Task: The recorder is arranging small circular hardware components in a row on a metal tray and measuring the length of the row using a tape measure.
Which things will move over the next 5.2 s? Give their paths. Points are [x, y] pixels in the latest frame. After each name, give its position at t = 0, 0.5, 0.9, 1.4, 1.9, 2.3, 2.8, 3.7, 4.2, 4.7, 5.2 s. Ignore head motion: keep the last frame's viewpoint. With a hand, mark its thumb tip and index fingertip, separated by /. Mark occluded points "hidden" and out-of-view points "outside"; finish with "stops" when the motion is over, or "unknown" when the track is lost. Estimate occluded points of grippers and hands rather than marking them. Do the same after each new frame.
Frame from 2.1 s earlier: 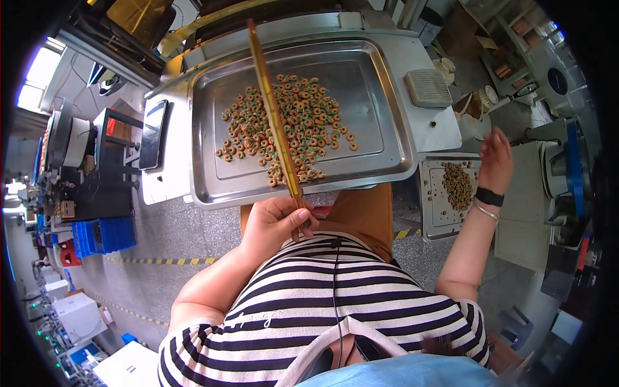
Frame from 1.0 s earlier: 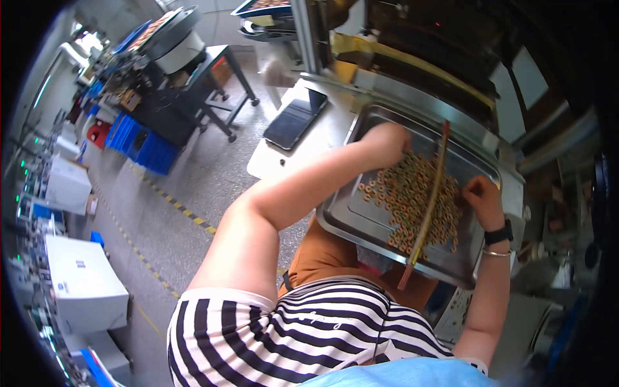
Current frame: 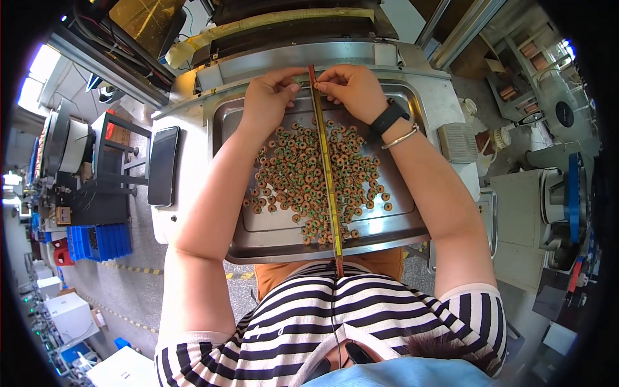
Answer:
left hand: [297, 86]/[300, 76] [301, 92]/[305, 84] [308, 90]/[311, 78] [304, 95]/[313, 84] [295, 93]/[293, 83] [297, 117]/[293, 114] [295, 105]/[301, 100] [305, 104]/[308, 91] [308, 106]/[317, 90] [276, 125]/[277, 114] [281, 125]/[282, 116]
right hand: [320, 86]/[319, 82] [315, 87]/[316, 81] [316, 94]/[314, 79] [319, 100]/[323, 95] [330, 94]/[335, 87] [334, 120]/[339, 116] [323, 107]/[323, 103] [313, 112]/[313, 96] [323, 113]/[325, 106] [323, 117]/[325, 106] [336, 110]/[336, 103]

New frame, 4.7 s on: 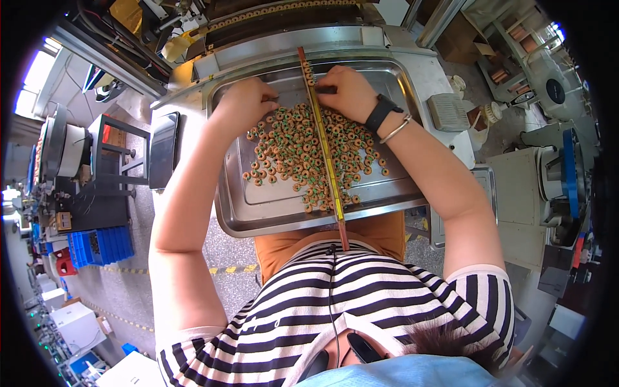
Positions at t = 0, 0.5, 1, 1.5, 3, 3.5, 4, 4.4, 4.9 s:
left hand: [272, 105]/[272, 96] [277, 104]/[277, 96] [295, 100]/[304, 93] [306, 92]/[306, 76] [286, 100]/[288, 95] [289, 116]/[306, 107] [297, 107]/[302, 97] [306, 111]/[316, 91] [295, 102]/[295, 85]
right hand: [317, 96]/[318, 86] [328, 88]/[328, 81] [315, 94]/[317, 87] [313, 95]/[313, 83] [327, 104]/[326, 97] [321, 112]/[322, 106] [317, 109]/[317, 95] [325, 120]/[325, 114] [336, 90]/[338, 81]

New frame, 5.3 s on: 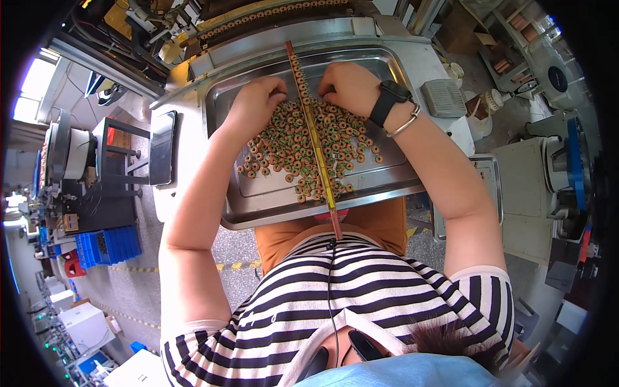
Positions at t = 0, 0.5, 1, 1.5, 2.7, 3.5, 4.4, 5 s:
left hand: [283, 98]/[283, 91] [283, 114]/[292, 106] [291, 124]/[301, 113] [310, 113]/[311, 102] [263, 116]/[268, 100] [280, 121]/[285, 112] [305, 131]/[311, 103] [307, 127]/[312, 102]
right hand: [327, 93]/[322, 87] [320, 107]/[316, 100] [314, 113]/[314, 102] [315, 118]/[318, 107] [350, 90]/[346, 79] [323, 129]/[324, 123] [325, 113]/[324, 105] [317, 115]/[318, 107]

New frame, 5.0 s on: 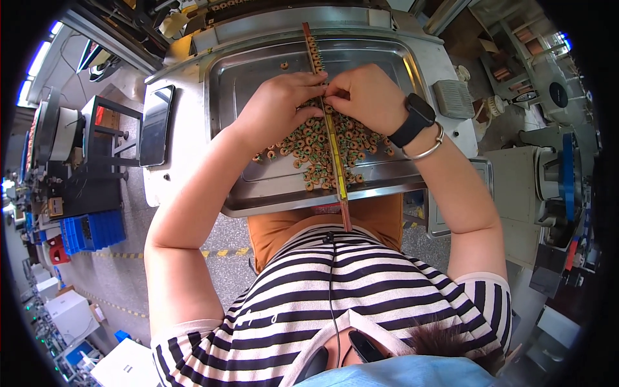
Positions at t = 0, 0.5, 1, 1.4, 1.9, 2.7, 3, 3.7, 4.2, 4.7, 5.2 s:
left hand: [318, 112]/[326, 87] [318, 112]/[330, 89] [320, 117]/[329, 96] [314, 117]/[324, 96] [288, 67]/[278, 65] [298, 129]/[316, 122] [306, 135]/[317, 125] [318, 123]/[330, 103] [312, 122]/[328, 93] [272, 92]/[276, 82] [273, 91]/[272, 82]
right hand: [330, 100]/[331, 93] [342, 103]/[341, 96] [335, 114]/[336, 107] [336, 111]/[332, 99] [366, 84]/[365, 75] [335, 131]/[336, 124] [334, 118]/[334, 106] [340, 143]/[341, 131] [342, 126]/[342, 115] [375, 95]/[372, 91] [375, 96]/[376, 89]

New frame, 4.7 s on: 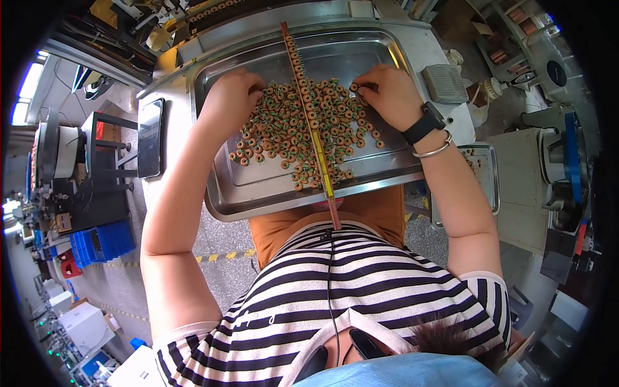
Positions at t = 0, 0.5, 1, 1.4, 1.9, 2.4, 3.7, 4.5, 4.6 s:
left hand: [258, 95]/[261, 85] [257, 95]/[256, 86] [285, 134]/[298, 126] [293, 149]/[306, 137] [308, 153]/[319, 126] [305, 156]/[321, 131] [259, 93]/[260, 85] [300, 170]/[312, 156] [296, 165]/[308, 152]
right hand: [361, 88]/[359, 84] [362, 89]/[362, 82] [326, 146]/[328, 138] [323, 136]/[324, 128] [332, 156]/[333, 143] [331, 163]/[333, 152] [353, 115]/[353, 106] [327, 156]/[329, 147] [331, 156]/[331, 144]

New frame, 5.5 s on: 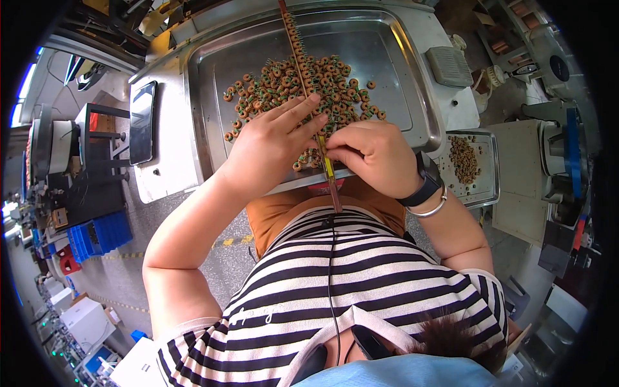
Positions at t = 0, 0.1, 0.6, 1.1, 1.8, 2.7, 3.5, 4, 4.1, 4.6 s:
left hand: [308, 145]/[325, 116] [307, 143]/[324, 115] [235, 82]/[235, 71] [261, 93]/[266, 83] [298, 160]/[309, 150] [314, 166]/[331, 136] [296, 147]/[310, 114] [312, 170]/[332, 146] stops
right hand: [333, 154]/[334, 143] [332, 148]/[332, 139] [376, 88]/[371, 76] [351, 139]/[348, 131] [339, 156]/[340, 142] [342, 175]/[343, 163] [386, 112]/[384, 100] [343, 170]/[346, 160] [339, 178]/[341, 168] [342, 177]/[340, 167]

